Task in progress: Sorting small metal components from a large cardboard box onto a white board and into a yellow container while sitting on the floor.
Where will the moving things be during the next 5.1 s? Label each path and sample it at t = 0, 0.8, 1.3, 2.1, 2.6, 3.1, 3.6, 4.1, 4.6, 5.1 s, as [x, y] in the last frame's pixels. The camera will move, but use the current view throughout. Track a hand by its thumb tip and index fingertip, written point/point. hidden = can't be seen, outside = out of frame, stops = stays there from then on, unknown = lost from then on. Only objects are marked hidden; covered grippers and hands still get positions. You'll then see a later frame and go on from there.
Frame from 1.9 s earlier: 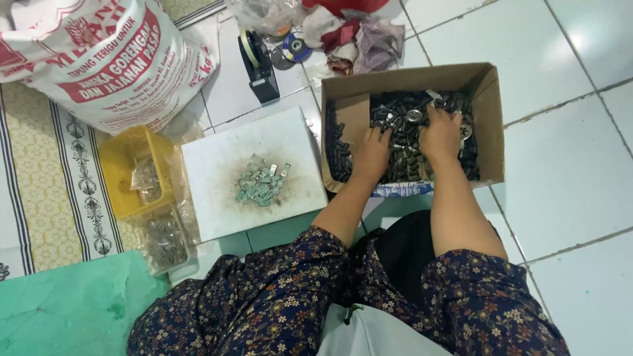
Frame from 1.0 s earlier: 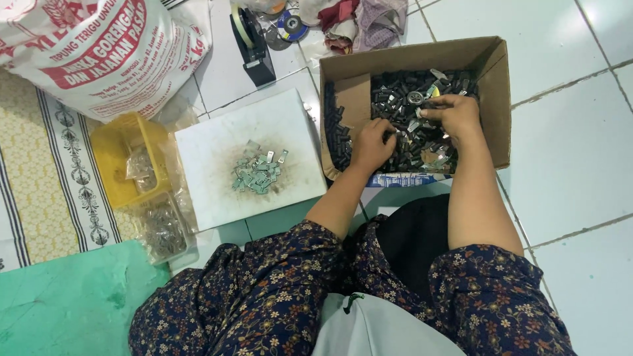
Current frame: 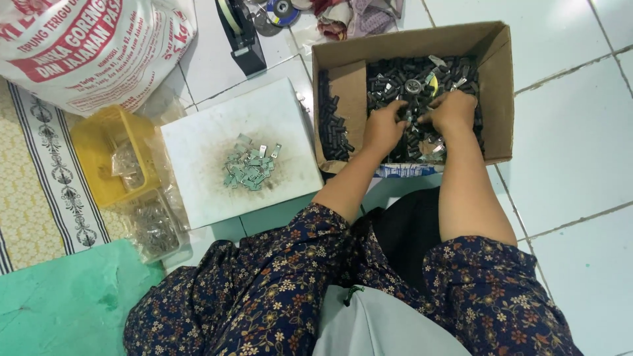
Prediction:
small flat metal plate: hidden [424, 101] [419, 104] [397, 126] [393, 123] [389, 117] [334, 143] [249, 144] hidden hidden
small flat metal plate: hidden hidden hidden hidden hidden [419, 107] [343, 138] [272, 150] hidden hidden
left hand: [403, 124]/[404, 105] [422, 114]/[410, 105] [396, 128]/[399, 105] [393, 123]/[391, 117] [389, 121]/[388, 116] [391, 125]/[384, 112] [341, 152]/[330, 137] [261, 158]/[244, 135] [286, 160]/[279, 146] [330, 164]/[333, 149]
right hand: [423, 120]/[433, 108] [421, 106]/[425, 99] [417, 117]/[421, 101] [413, 115]/[423, 113] [417, 113]/[423, 109] [416, 115]/[427, 105] [344, 142]/[348, 132] [278, 151]/[280, 137] [312, 156]/[307, 145] [383, 141]/[386, 133]

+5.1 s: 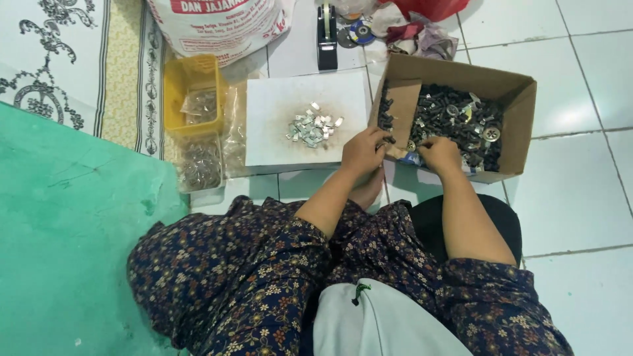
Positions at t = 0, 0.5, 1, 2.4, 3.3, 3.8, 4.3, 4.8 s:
small flat metal plate: hidden hidden hidden [416, 136] [430, 130] [354, 128] [311, 125] hidden
left hand: [382, 149]/[389, 138] [392, 156]/[395, 145] [433, 149]/[433, 146] [418, 131]/[416, 132] [431, 132]/[430, 129] [356, 135]/[353, 129] [304, 126]/[302, 118] [328, 115]/[325, 106]
right hand: [422, 151]/[424, 146] [449, 156]/[450, 152] [451, 148]/[450, 147] [437, 137]/[435, 130] [432, 139]/[436, 132] [361, 140]/[361, 134] [330, 131]/[326, 122] [363, 128]/[362, 119]

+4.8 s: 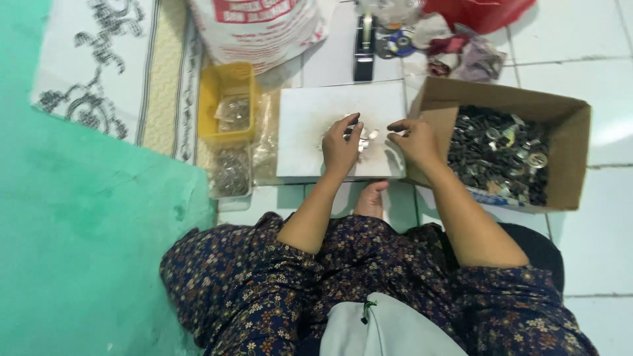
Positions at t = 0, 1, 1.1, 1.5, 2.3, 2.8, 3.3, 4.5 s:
left hand: [361, 124]/[359, 115] [461, 171]/[465, 161] [462, 171]/[464, 161] [460, 171]/[465, 162] [469, 157]/[474, 146] [465, 147]/[465, 146] [463, 148]/[463, 146] [475, 136]/[464, 134]
right hand: [394, 139]/[392, 129] [511, 149]/[519, 138] [502, 144]/[513, 128] [493, 151]/[503, 143] [505, 157]/[500, 152] [490, 157]/[490, 148] [478, 160]/[483, 150] [477, 141]/[479, 141]

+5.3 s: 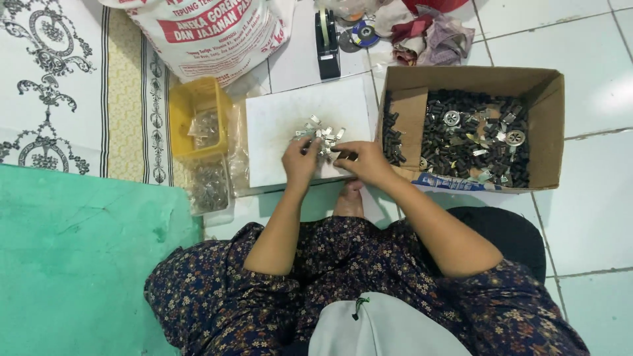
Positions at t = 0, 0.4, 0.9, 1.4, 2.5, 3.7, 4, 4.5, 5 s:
small flat metal plate: hidden hidden hidden hidden hidden [459, 119] [455, 118] [394, 138] [312, 133]
left hand: [320, 140]/[312, 140] [287, 142]/[285, 143] [403, 126]/[401, 117] [453, 145]/[451, 139] [455, 126]/[452, 126] [455, 121]/[453, 118] [453, 119]/[448, 118] [392, 142]/[390, 139] [312, 143]/[307, 135]
right hand: [332, 169]/[333, 150] [351, 166]/[350, 153] [486, 153]/[490, 143] [483, 148]/[484, 146] [478, 131]/[484, 122] [464, 125]/[468, 120] [458, 125]/[465, 116] [400, 142]/[401, 137] [319, 140]/[319, 134]

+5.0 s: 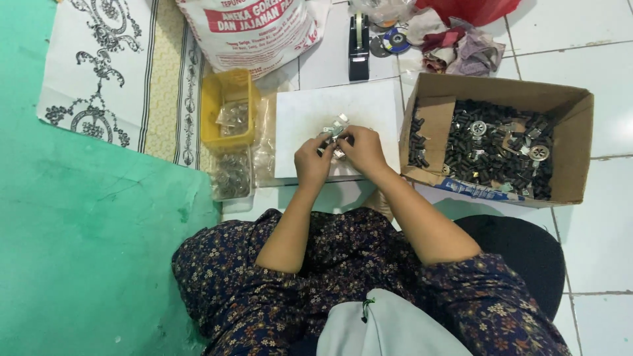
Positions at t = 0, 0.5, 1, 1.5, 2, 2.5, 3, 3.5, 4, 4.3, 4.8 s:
bunch of small metal plates: hidden hidden hidden hidden hidden hidden hidden [483, 136] [466, 123] [471, 125] [467, 123]
left hand: [333, 146]/[329, 137] [323, 145]/[318, 130] [364, 130]/[364, 116] [465, 159]/[471, 148] [461, 157]/[456, 150] [455, 155]/[456, 140] [460, 139]/[466, 130] [470, 144]/[471, 140] [472, 126]/[462, 118] [462, 127]/[461, 118] [458, 128]/[457, 119]
right hand: [340, 143]/[340, 138] [342, 139]/[335, 128] [490, 130]/[494, 116] [506, 148]/[506, 139] [475, 141]/[480, 130] [484, 136]/[495, 131] [494, 133]/[498, 133] [493, 124]/[502, 123] [485, 126]/[494, 119] [487, 124]/[493, 116] [475, 126]/[477, 117]

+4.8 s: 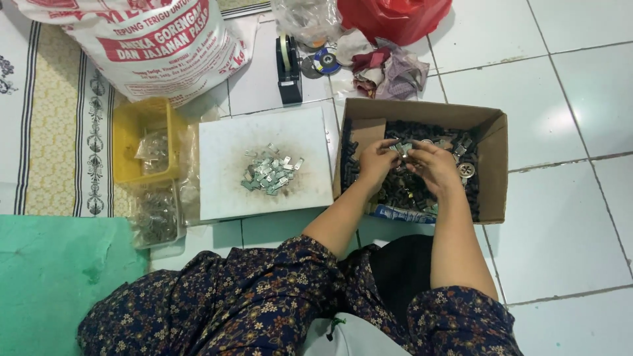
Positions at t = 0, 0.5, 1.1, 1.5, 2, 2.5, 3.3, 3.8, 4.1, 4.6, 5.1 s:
bunch of small metal plates: [404, 148] [344, 158] [248, 176] hidden hidden hidden hidden hidden hidden hidden hidden
left hand: [396, 154]/[395, 143] [346, 166]/[338, 153] [247, 189]/[241, 173] [246, 202]/[241, 186] [379, 180]/[386, 171] [406, 176]/[404, 171] [411, 150]/[407, 143] [415, 156]/[413, 154] [409, 155]/[409, 148] [410, 159]/[412, 150] [417, 159]/[420, 149]
right hand: [410, 152]/[413, 141] [352, 166]/[356, 151] [261, 187]/[259, 170] [300, 202]/[296, 183] [423, 174]/[424, 166] [414, 157]/[416, 150] [414, 165]/[416, 157] [486, 138]/[486, 119] [458, 138]/[462, 125] [432, 156]/[436, 148] [435, 153]/[435, 145]

